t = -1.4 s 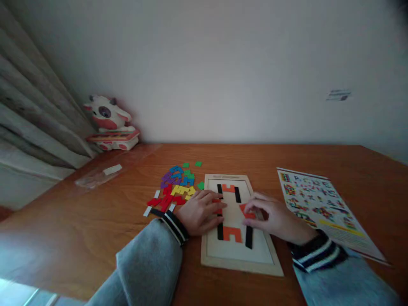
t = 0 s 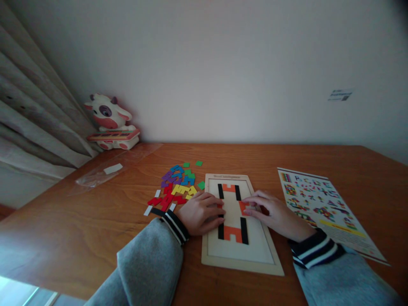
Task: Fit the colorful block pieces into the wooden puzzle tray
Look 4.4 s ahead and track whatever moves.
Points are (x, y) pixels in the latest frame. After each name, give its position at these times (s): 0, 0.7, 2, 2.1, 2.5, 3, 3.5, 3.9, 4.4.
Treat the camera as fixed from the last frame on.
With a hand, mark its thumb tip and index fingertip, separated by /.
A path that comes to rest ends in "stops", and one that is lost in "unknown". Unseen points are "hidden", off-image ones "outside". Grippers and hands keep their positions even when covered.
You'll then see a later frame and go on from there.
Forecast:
left hand: (223, 221)/(226, 214) (223, 232)/(228, 212) (227, 232)/(229, 213) (227, 232)/(229, 213) (227, 232)/(229, 213) (227, 231)/(229, 213) (228, 232)/(229, 213) (230, 239)/(230, 214) (230, 241)/(231, 217)
right hand: (246, 211)/(242, 203) (243, 213)/(244, 205) (244, 224)/(243, 204) (244, 223)/(243, 204) (244, 223)/(243, 204) (245, 223)/(243, 204) (244, 222)/(243, 203) (243, 221)/(242, 202) (236, 230)/(239, 201)

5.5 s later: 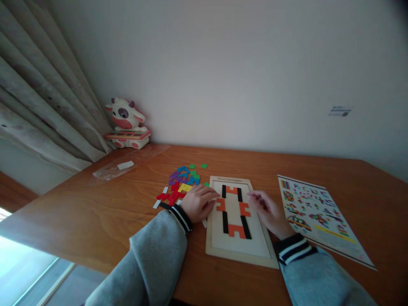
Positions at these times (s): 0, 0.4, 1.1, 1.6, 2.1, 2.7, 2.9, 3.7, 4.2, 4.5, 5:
blue L-shaped block: (194, 181) (194, 181) (194, 181) (194, 181) (194, 181) (196, 180) (196, 180) (195, 180) (200, 180) (208, 184) (219, 221)
left hand: (214, 202)/(220, 197) (194, 192)/(198, 187) (194, 192)/(198, 186) (195, 192)/(199, 186) (196, 192)/(199, 186) (197, 183)/(198, 178) (198, 183)/(197, 178) (200, 184)/(198, 178) (205, 178)/(204, 178) (205, 179)/(208, 176) (221, 222)/(219, 215)
right hand: (251, 198)/(248, 196) (262, 205)/(258, 206) (261, 208)/(259, 210) (262, 207)/(259, 210) (262, 208)/(259, 210) (260, 208)/(258, 212) (261, 208)/(258, 211) (261, 203)/(256, 206) (251, 213)/(249, 212) (251, 210)/(250, 210) (243, 213)/(242, 213)

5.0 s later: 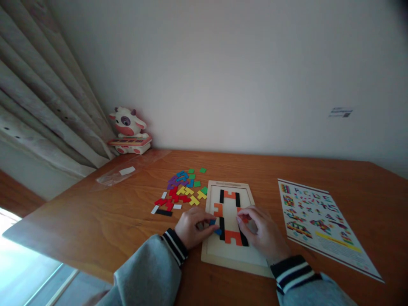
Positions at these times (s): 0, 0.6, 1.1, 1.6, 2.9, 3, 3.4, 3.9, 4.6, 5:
black bar block: (222, 229) (220, 223) (221, 225) (220, 222) (221, 215) stops
blue L-shaped block: (215, 228) (219, 237) (219, 240) (217, 238) stops
blue L-shaped block: (191, 184) (191, 184) (191, 184) (191, 184) (191, 184) (191, 184) (191, 184) (191, 186) (238, 219) (237, 224)
left hand: (217, 229)/(216, 222) (225, 245)/(220, 237) (220, 241)/(218, 240) (216, 239)/(216, 237) (194, 209)/(194, 203) (192, 205)/(192, 198) (193, 187)/(191, 186) (190, 189)/(194, 183) (240, 226)/(235, 224) (236, 231)/(235, 210)
right hand: (239, 220)/(239, 219) (231, 246)/(221, 233) (232, 246)/(221, 231) (230, 245)/(220, 226) (261, 221)/(257, 212) (260, 221)/(256, 212) (258, 219)/(254, 211) (257, 219)/(253, 210) (242, 229)/(238, 226) (242, 234)/(239, 235)

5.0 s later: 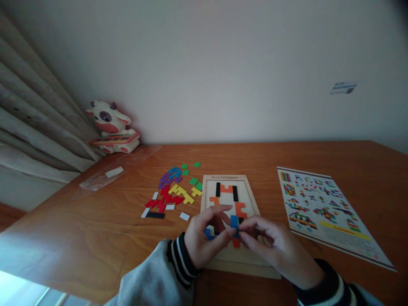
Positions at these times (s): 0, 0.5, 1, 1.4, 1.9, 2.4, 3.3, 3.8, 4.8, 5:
black bar block: (241, 231) (241, 231) (241, 231) (241, 231) (241, 221) stops
blue L-shaped block: (210, 235) hidden hidden hidden hidden hidden (219, 239) (219, 240) (212, 237) (212, 237)
blue L-shaped block: (235, 225) (236, 235) (241, 228) (257, 223) (259, 242) (256, 238) (257, 241) (256, 240) (254, 241) (252, 245)
left hand: (233, 233)/(231, 209) (230, 230)/(239, 227) (236, 240)/(240, 227) (236, 251)/(238, 240) (251, 290)/(250, 237) (233, 243)/(234, 231) (229, 243)/(235, 230) (233, 244)/(235, 232) (197, 198)/(199, 191) (180, 179)/(181, 176)
right hand: (241, 235)/(238, 235) (242, 240)/(239, 240) (246, 229)/(243, 227) (262, 224)/(260, 227) (260, 243)/(254, 237) (256, 241)/(251, 231) (256, 243)/(256, 241) (255, 244)/(254, 241) (255, 241)/(254, 239) (252, 236)/(252, 238)

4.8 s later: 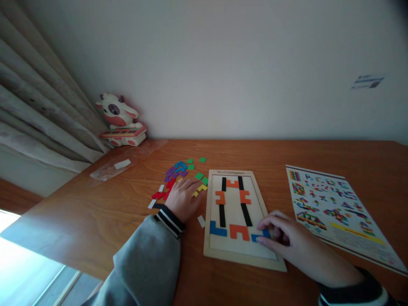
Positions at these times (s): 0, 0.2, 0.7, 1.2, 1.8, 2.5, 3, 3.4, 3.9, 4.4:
orange notched block: (239, 231) (239, 231) (239, 231) (239, 231) (239, 231) (239, 231) (238, 231) (239, 230) (238, 234) (179, 187)
purple block: (171, 178) (173, 177) (179, 176) (187, 177) (202, 193) (229, 220) (209, 200) (198, 196) (187, 193) (187, 193)
left hand: (202, 192)/(204, 185) (186, 173)/(186, 170) (185, 175)/(184, 174) (190, 178)/(192, 175) (212, 207)/(218, 206) (226, 220)/(230, 220) (207, 203)/(210, 202) (186, 193)/(189, 193) (222, 221)/(223, 213) (186, 185)/(186, 181)
right hand: (260, 238)/(259, 235) (258, 232)/(257, 234) (259, 231)/(259, 233) (257, 227)/(256, 229) (253, 231)/(251, 229) (251, 234)/(248, 230) (239, 237)/(241, 225) (238, 236)/(237, 228) (236, 238)/(238, 233) (249, 205)/(251, 202)

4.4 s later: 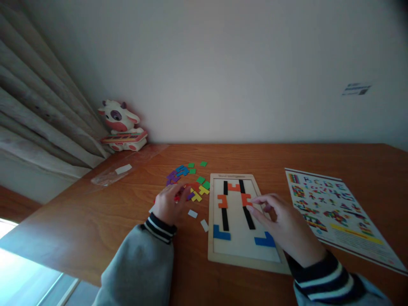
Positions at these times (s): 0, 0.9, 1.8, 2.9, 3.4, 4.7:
green square block: (201, 179) hidden (189, 183) (193, 182) (237, 229) (244, 235)
green square block: (207, 184) (207, 184) (206, 186) (207, 188) (256, 223) (252, 239)
left hand: (188, 189)/(188, 185) (199, 185)/(204, 183) (191, 185)/(190, 179) (194, 178)/(196, 177) (239, 227)/(243, 226) (241, 240)/(242, 234)
right hand: (251, 208)/(253, 204) (239, 197)/(242, 194) (201, 180)/(203, 175) (205, 186)/(208, 183) (255, 220)/(251, 218) (253, 245)/(252, 235)

